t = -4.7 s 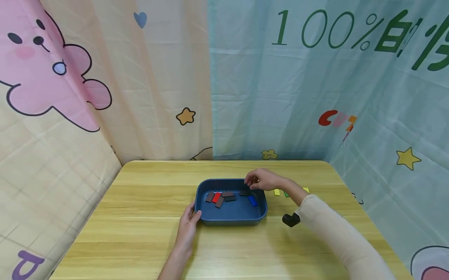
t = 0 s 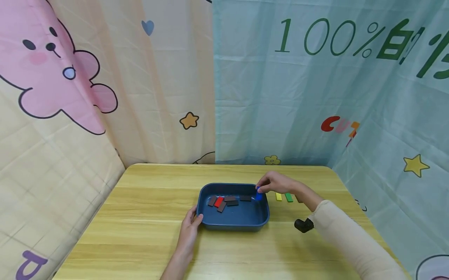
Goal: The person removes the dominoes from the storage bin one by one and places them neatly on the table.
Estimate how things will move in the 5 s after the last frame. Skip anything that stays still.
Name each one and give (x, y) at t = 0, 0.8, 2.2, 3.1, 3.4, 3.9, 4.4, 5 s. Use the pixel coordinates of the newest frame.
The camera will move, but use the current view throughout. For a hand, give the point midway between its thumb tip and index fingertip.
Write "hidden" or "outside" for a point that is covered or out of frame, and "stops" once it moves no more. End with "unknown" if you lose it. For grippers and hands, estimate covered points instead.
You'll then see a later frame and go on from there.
blue domino: (259, 195) (284, 201) (282, 210) stops
right hand: (256, 191) (281, 199) (278, 208) (259, 192) (250, 192) (242, 198) (242, 204) (238, 198)

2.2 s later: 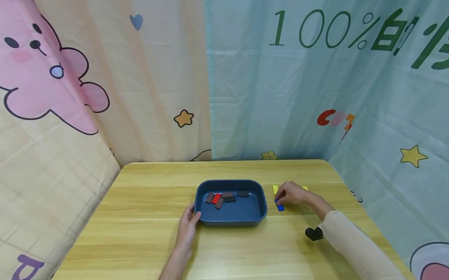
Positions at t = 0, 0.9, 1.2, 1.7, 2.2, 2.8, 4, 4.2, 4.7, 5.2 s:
black domino: (243, 194) (243, 194) (243, 194) (243, 194) (240, 196) (239, 191) (279, 188) (285, 190) (291, 199) (291, 203)
right hand: (275, 203) (257, 188) (247, 188) (239, 195) (240, 200) (235, 195) (277, 189) (282, 192) (290, 201) (291, 205)

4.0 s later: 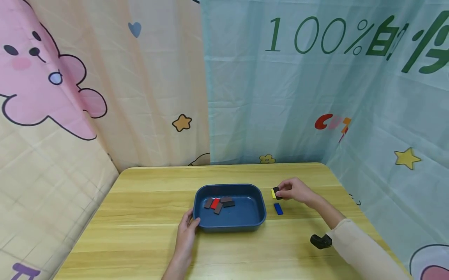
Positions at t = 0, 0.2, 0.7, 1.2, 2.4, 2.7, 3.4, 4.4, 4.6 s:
black domino: (277, 193) (283, 194) (289, 203) (290, 208) stops
right hand: (275, 194) (280, 196) (288, 206) (289, 209) (272, 193) (260, 190) (237, 197) (229, 206) (230, 207)

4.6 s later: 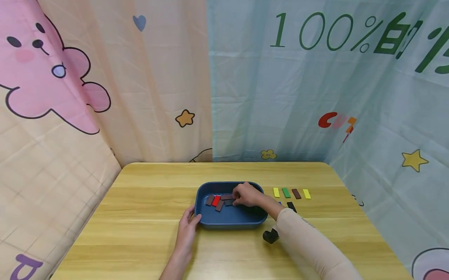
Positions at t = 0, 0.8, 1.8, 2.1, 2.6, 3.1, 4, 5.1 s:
black domino: (230, 203) (232, 191) (267, 184) (275, 188) (285, 192) (298, 197) (303, 205) (303, 208)
right hand: (232, 204) (233, 197) (268, 190) (276, 194) (286, 198) (299, 204) (304, 212) (303, 208)

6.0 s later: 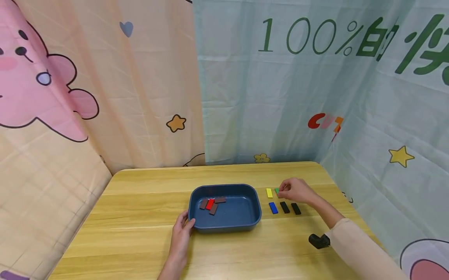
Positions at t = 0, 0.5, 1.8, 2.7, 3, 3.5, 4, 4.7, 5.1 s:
brown domino: (220, 201) (220, 201) (220, 201) (218, 202) (220, 206) (220, 204) (225, 194) (241, 187) (248, 187)
right hand: (278, 196) (262, 192) (230, 198) (219, 204) (220, 208) (222, 206) (227, 199) (243, 192) (250, 192)

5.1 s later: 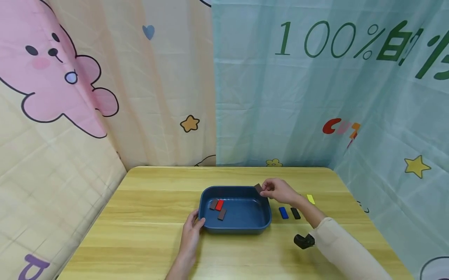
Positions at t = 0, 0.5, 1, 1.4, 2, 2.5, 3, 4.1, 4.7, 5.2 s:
brown domino: (259, 189) (270, 191) (284, 194) (296, 198) (308, 204) (317, 214) stops
right hand: (261, 194) (271, 196) (285, 200) (296, 204) (310, 210) (319, 218) (321, 220) (320, 210) (303, 200) (294, 197)

